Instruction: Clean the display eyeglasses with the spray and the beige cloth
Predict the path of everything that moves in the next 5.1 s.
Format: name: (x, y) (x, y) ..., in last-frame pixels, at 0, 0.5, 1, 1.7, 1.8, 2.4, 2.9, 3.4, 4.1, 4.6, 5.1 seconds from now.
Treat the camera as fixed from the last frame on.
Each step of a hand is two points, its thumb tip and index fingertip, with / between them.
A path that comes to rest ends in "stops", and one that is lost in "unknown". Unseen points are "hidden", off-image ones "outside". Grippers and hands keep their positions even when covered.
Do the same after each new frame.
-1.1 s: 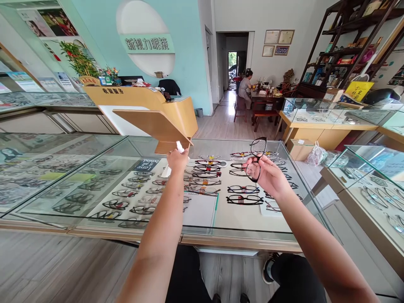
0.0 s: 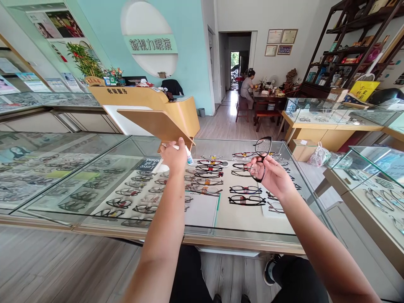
black-framed eyeglasses: (260, 158) (264, 155) (261, 156) (266, 153) (265, 153) (255, 160) (256, 160) (257, 159) (244, 154) (253, 158) (253, 160)
beige cleaning cloth: (163, 162) (229, 152) (235, 163) (257, 164) (256, 167) (251, 173) (252, 173) (251, 172) (239, 170) (249, 169) (246, 174)
left hand: (180, 139)/(176, 143) (224, 147)/(221, 135) (246, 162)/(241, 146) (250, 175)/(257, 171) (249, 170)/(250, 166) (261, 174)/(254, 172) (261, 175)/(255, 181) (262, 178)/(259, 169) (246, 157)/(243, 168) (251, 165)/(251, 170) (248, 163)/(249, 171)
right hand: (263, 161)/(262, 159) (266, 157)/(266, 156) (262, 157)/(264, 161) (267, 155)/(268, 158) (266, 156)/(266, 158) (258, 161)/(256, 162) (259, 161)/(255, 160) (259, 161)/(257, 162) (247, 169)/(239, 166) (256, 162)/(253, 163) (253, 166)/(252, 167)

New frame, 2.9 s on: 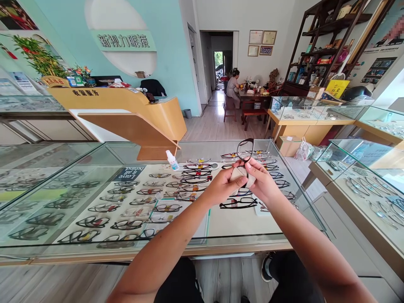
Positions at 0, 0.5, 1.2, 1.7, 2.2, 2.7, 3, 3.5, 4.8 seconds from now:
black-framed eyeglasses: (244, 162) (245, 161) (231, 157) (241, 160) (241, 163) (241, 163) (245, 160) (242, 163) (233, 173)
beige cleaning cloth: (241, 176) (239, 174) (227, 174) (237, 172) (234, 178) (235, 174) (238, 178) (239, 186) (220, 180)
left hand: (249, 178)/(244, 184) (251, 181)/(248, 170) (233, 160)/(231, 171) (239, 168)/(240, 173) (236, 166)/(238, 174) (240, 167)/(238, 172) (243, 171)/(246, 172) (239, 167)/(241, 175) (216, 154)/(221, 165)
right hand: (247, 164)/(243, 162) (247, 163)/(245, 163) (235, 172)/(227, 170) (244, 164)/(242, 165) (241, 168)/(241, 169) (241, 167)/(239, 172) (246, 162)/(246, 166) (243, 165)/(242, 171) (236, 173)/(235, 179)

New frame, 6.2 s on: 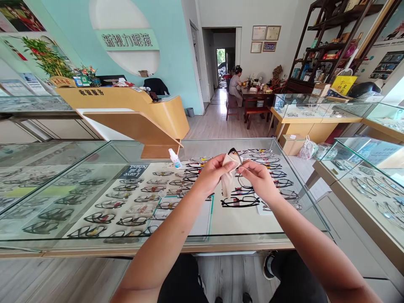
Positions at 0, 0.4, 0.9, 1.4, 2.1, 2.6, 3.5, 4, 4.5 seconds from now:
left hand: (235, 163)/(235, 161) (233, 160)/(234, 164) (237, 165)/(236, 162) (236, 162)/(237, 160) (239, 166)/(234, 163) (234, 160)/(227, 169) (240, 166)/(238, 164) (231, 160)/(237, 164) (235, 160)/(232, 166)
right hand: (239, 168)/(241, 175) (239, 168)/(241, 175) (239, 168)/(240, 176) (239, 167)/(239, 176) (239, 166)/(240, 176) (237, 171)/(236, 180) (238, 169)/(236, 176) (239, 170)/(238, 178) (234, 174)/(228, 183)

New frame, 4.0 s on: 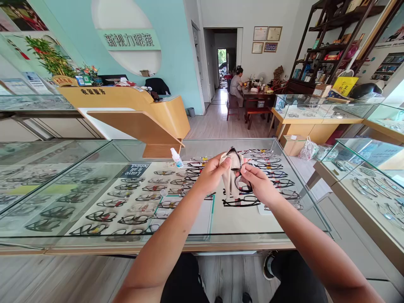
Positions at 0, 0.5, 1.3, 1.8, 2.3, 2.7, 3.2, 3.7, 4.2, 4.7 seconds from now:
black-framed eyeglasses: (239, 170) (233, 170) (243, 164) (247, 160) (254, 156) (258, 154) (268, 146) (258, 134) (259, 131) (244, 107)
beige cleaning cloth: (230, 173) (226, 178) (230, 171) (232, 171) (235, 172) (238, 168) (235, 164) (235, 93) (233, 116) (215, 119)
left hand: (233, 160)/(238, 163) (237, 160)/(234, 166) (232, 155)/(235, 156) (239, 162)/(239, 160) (238, 161)/(239, 163) (238, 163)/(231, 148) (227, 154)/(232, 151) (257, 148)/(249, 97) (253, 145)/(236, 111) (238, 125)/(213, 94)
right hand: (241, 169)/(239, 177) (236, 173)/(230, 182) (247, 162)/(242, 170) (251, 159)/(246, 165) (257, 154)/(252, 159) (262, 151)/(259, 156) (270, 145)/(267, 151) (259, 127)/(263, 145) (271, 123)/(268, 132) (260, 124)/(276, 96)

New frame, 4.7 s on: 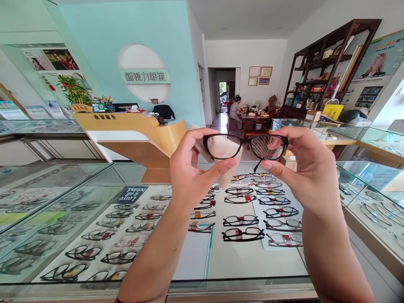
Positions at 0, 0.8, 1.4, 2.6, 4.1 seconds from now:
black-framed eyeglasses: (245, 146) (249, 139) (246, 138) (248, 137) (244, 135)
beige cleaning cloth: (218, 156) (215, 154) (208, 149) (196, 137) (220, 137)
left hand: (240, 162)/(217, 134) (227, 152)/(211, 130) (228, 153)/(211, 128) (230, 154)/(217, 128) (231, 150)/(211, 123)
right hand: (260, 160)/(272, 137) (267, 153)/(271, 132) (262, 149)/(267, 130) (261, 150)/(265, 128) (259, 151)/(275, 125)

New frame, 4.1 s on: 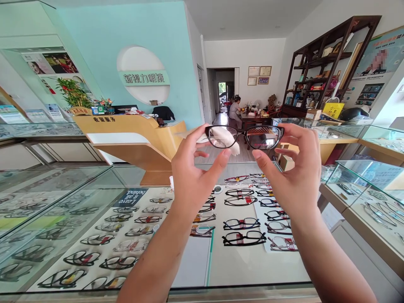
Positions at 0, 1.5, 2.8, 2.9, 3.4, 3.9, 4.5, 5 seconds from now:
black-framed eyeglasses: (244, 136) (240, 139) (240, 140) (243, 141) (238, 140) (238, 141) (235, 141) (238, 142)
beige cleaning cloth: (218, 139) (190, 133) (184, 134) (186, 132) (192, 127) (193, 124) (171, 120) (176, 120)
left hand: (230, 152)/(209, 124) (235, 153)/(202, 126) (236, 163)/(196, 127) (237, 163)/(197, 125) (230, 158)/(193, 119) (231, 160)/(197, 117) (228, 162)/(195, 119) (230, 161)/(199, 121)
right hand: (259, 153)/(277, 125) (253, 155)/(266, 127) (288, 133)/(272, 146) (288, 134)/(274, 145) (289, 136)/(276, 139) (288, 137)/(274, 141) (285, 138)/(270, 141) (287, 138)/(269, 139)

